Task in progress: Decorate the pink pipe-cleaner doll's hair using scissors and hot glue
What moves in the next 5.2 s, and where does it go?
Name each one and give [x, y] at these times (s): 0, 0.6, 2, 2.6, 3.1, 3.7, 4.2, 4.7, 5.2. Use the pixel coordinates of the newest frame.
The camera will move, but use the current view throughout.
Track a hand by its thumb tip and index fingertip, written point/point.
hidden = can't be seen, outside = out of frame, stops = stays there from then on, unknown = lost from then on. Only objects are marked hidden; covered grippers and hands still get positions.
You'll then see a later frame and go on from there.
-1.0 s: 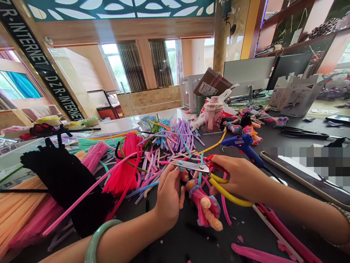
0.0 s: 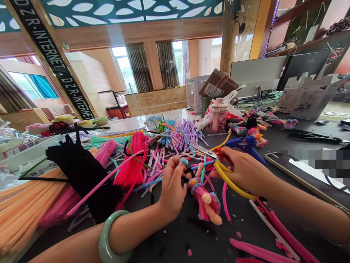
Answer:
scissors with red and yellow handles: [217, 159] [212, 166] stops
small light-blue pipe-cleaner ornament: [184, 161] [199, 169] [210, 182] [213, 184] [212, 183] [212, 181] [212, 182] [214, 185] [214, 186]
left hand: [186, 162]/[183, 167] [198, 169]/[194, 176] [207, 181]/[203, 189] [207, 182]/[206, 190] [207, 182]/[207, 191] [208, 182]/[209, 190] [210, 182]/[209, 185] [205, 183]/[213, 189] [205, 182]/[213, 191]
right hand: [213, 168]/[218, 160] [214, 170]/[211, 160] [213, 186]/[212, 185] [217, 184]/[217, 189] [218, 181]/[217, 189] [219, 180]/[218, 187] [220, 178]/[217, 188] [218, 181]/[215, 185] [222, 185]/[213, 192]

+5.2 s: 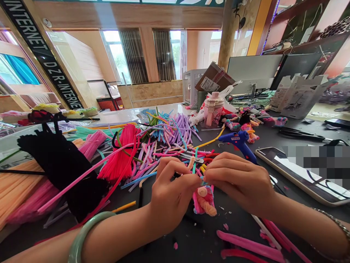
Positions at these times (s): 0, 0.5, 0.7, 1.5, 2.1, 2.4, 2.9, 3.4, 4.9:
small light-blue pipe-cleaner ornament: [203, 180] [201, 177] [201, 174] [201, 173] [199, 175] [199, 176] [198, 174] [197, 173] [201, 180]
left hand: [194, 176]/[202, 186] [196, 175]/[200, 179] [196, 173]/[196, 178] [197, 176]/[197, 177] [195, 174]/[197, 177] [195, 175]/[196, 179] [195, 173]/[196, 179] [196, 173]/[196, 178] [203, 184]/[204, 188]
right hand: [211, 179]/[202, 186] [210, 173]/[203, 181] [209, 168]/[203, 174] [205, 173]/[204, 177] [203, 173]/[206, 178] [205, 169]/[200, 175] [205, 172]/[205, 177] [202, 179]/[209, 185] [208, 179]/[211, 189]

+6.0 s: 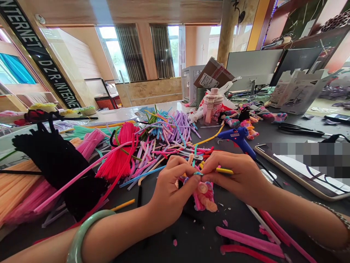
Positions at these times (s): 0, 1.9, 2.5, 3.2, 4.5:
small light-blue pipe-cleaner ornament: [199, 174] [187, 161] [183, 161] [181, 153] [177, 152]
blue hot glue gun: [236, 135] [233, 134] [226, 128] [225, 129] [223, 144]
left hand: [197, 175]/[199, 183] [189, 159]/[185, 167] [184, 161]/[179, 169] [180, 152]/[175, 158] [178, 150]/[180, 146]
right hand: [204, 173]/[205, 179] [229, 148]/[239, 148] [222, 144]/[221, 143] [217, 147]/[220, 146] [209, 160]/[213, 158]

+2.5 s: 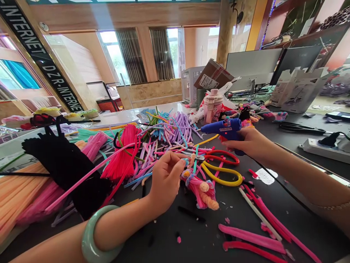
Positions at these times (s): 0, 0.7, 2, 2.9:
small light-blue pipe-cleaner ornament: [185, 161] [183, 154] [179, 152] [182, 153]
blue hot glue gun: [226, 129] [225, 129] [224, 144] [222, 147]
left hand: [186, 161]/[181, 169] [182, 152]/[177, 158] [180, 151]/[182, 147] [183, 153]/[184, 149]
right hand: [222, 144]/[222, 143] [217, 147]/[221, 146] [211, 159]/[214, 158] [209, 161]/[213, 161]

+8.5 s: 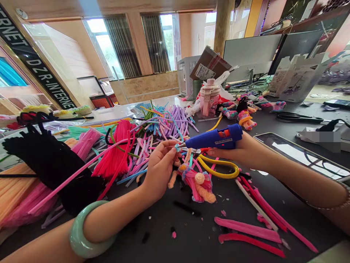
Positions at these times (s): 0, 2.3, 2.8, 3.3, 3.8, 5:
blue hot glue gun: [218, 137] [218, 137] [219, 137] [218, 137] hidden [232, 126]

